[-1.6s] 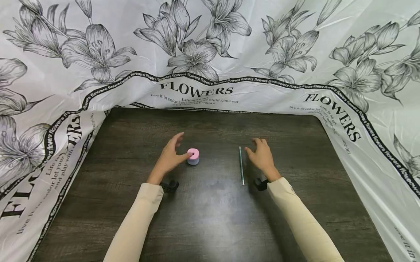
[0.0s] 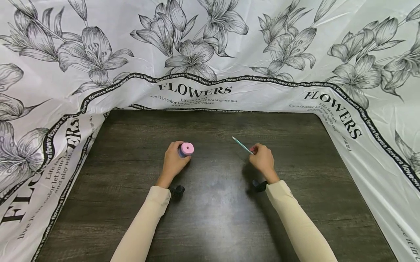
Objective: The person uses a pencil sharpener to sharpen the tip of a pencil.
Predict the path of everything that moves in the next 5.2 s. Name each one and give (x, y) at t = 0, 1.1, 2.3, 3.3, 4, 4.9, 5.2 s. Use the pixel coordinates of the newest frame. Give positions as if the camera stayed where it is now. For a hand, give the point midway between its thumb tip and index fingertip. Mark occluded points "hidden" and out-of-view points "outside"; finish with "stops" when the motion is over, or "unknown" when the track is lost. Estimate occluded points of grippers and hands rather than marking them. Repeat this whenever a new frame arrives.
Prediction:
pink and lavender pencil sharpener: (186, 150) (198, 150) (199, 154) (199, 151) (197, 154) (194, 158) (200, 155)
teal pencil: (247, 149) (220, 150) (219, 154) (218, 151) (218, 153) (215, 156) (218, 157)
left hand: (182, 151) (193, 150) (196, 154) (196, 151) (196, 155) stops
right hand: (247, 154) (223, 151) (215, 154) (214, 152) (213, 152) (209, 155) (211, 159)

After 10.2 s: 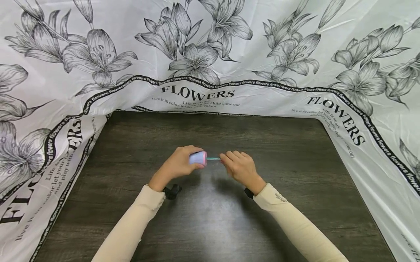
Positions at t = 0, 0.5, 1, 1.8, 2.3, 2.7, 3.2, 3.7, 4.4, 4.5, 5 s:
pink and lavender pencil sharpener: (198, 159) (199, 156) (198, 157) (196, 155) (202, 154) (198, 153) (202, 153) (201, 149) (199, 150) (199, 150) (205, 148)
teal pencil: (219, 159) (220, 155) (219, 158) (218, 155) (221, 156) (220, 152) (221, 155) (221, 150) stops
left hand: (199, 160) (201, 156) (200, 158) (199, 156) (201, 155) (200, 153) (202, 154) (201, 150) stops
right hand: (215, 158) (216, 158) (214, 160) (215, 156) (215, 159) (216, 152) (215, 157) (216, 149) (218, 146) (218, 145) (217, 152)

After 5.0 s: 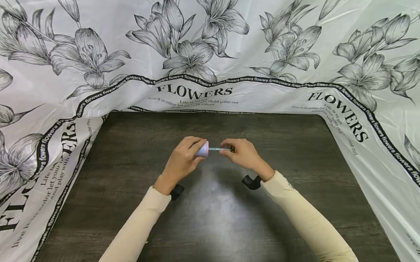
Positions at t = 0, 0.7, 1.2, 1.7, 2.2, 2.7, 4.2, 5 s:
right hand: (215, 152) (214, 150) (217, 142) (214, 159) (216, 148) (216, 160) (216, 151) (218, 149)

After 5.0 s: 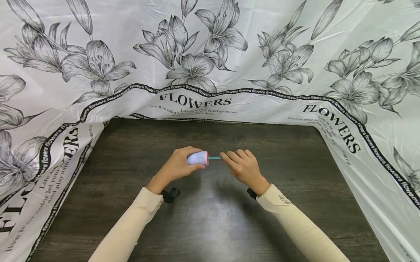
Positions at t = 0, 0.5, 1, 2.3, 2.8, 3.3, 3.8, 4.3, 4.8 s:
pink and lavender pencil sharpener: (198, 159) (203, 161) (197, 160) (195, 164) (202, 163) (196, 167) (202, 165) (197, 167) (198, 164)
teal pencil: (220, 158) (222, 162) (219, 159) (218, 163) (221, 165) (218, 166) (222, 164) (218, 168) (219, 164)
left hand: (199, 159) (202, 161) (198, 159) (197, 165) (203, 164) (199, 171) (204, 165) (201, 170) (202, 165)
right hand: (218, 155) (216, 164) (217, 158) (216, 162) (217, 167) (215, 165) (218, 165) (213, 169) (216, 166)

